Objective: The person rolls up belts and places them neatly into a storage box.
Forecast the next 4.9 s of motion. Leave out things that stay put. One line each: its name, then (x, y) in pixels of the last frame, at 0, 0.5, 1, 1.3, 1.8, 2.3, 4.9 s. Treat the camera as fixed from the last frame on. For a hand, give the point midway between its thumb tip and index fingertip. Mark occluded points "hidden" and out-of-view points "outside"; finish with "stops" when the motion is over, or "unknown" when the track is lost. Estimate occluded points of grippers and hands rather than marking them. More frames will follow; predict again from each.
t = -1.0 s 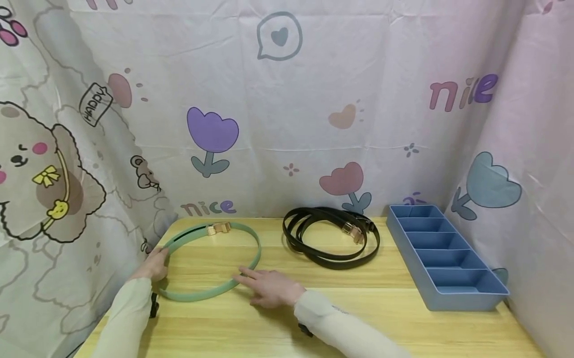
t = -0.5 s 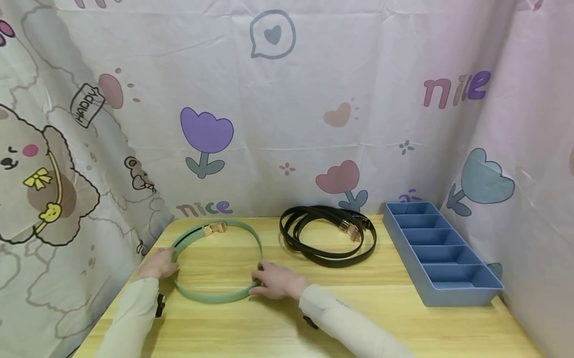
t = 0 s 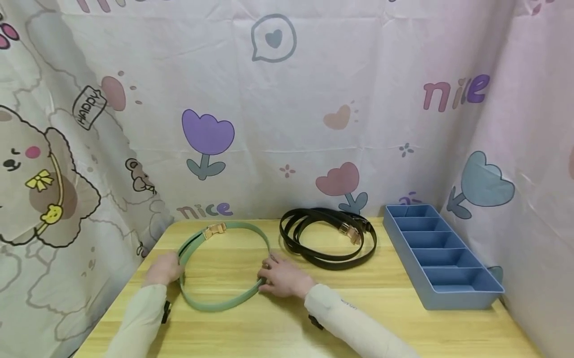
green belt with gold buckle: (224, 266) (233, 265) (235, 262) (231, 260) (234, 255) (233, 252) (208, 261)
left hand: (170, 271) (190, 284) (208, 287) (194, 277) (206, 266) (211, 273) unknown
right hand: (251, 289) (247, 300) (234, 315) (254, 301) (266, 294) (266, 288) (249, 275)

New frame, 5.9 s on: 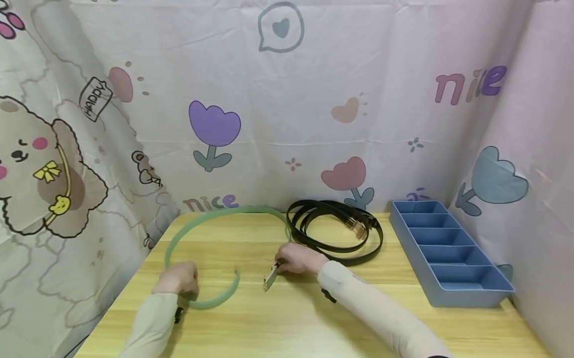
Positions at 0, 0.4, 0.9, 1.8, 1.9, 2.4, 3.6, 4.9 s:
green belt with gold buckle: (228, 257) (229, 254) (232, 257) (240, 255) stops
left hand: (188, 292) (225, 300) (239, 322) (279, 309) (279, 306) (288, 305) (291, 295) (297, 295)
right hand: (273, 273) (266, 267) (264, 263) (282, 282) (287, 283) (295, 293) stops

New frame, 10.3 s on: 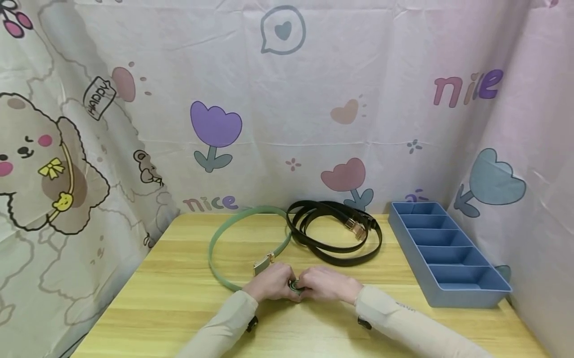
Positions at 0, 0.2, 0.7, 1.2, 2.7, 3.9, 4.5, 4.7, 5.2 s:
green belt with gold buckle: (253, 251) (255, 251) (255, 250) (257, 251) (261, 251) (264, 252) stops

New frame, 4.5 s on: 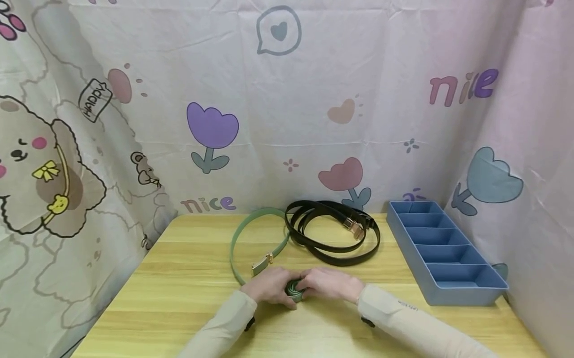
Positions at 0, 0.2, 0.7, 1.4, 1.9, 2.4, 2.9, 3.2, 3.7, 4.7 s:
green belt with gold buckle: (264, 254) (263, 254) (265, 254) (265, 255) (266, 255) (266, 257) (267, 257) (268, 259) (269, 261) (250, 265)
left hand: (293, 302) (291, 302) (291, 300) (288, 302) (288, 301) (288, 304) (289, 303) (283, 299) (263, 266) (264, 251)

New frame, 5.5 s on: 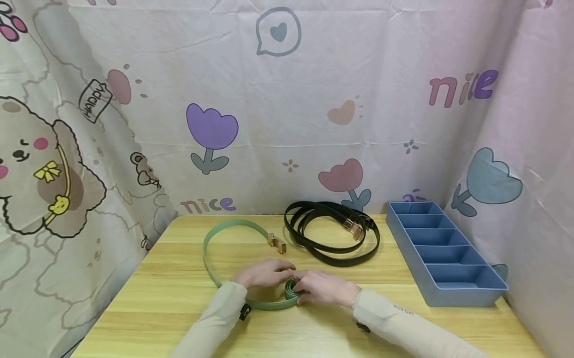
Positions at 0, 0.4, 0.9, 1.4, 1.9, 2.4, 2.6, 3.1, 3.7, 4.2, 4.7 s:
left hand: (288, 275) (291, 300) stops

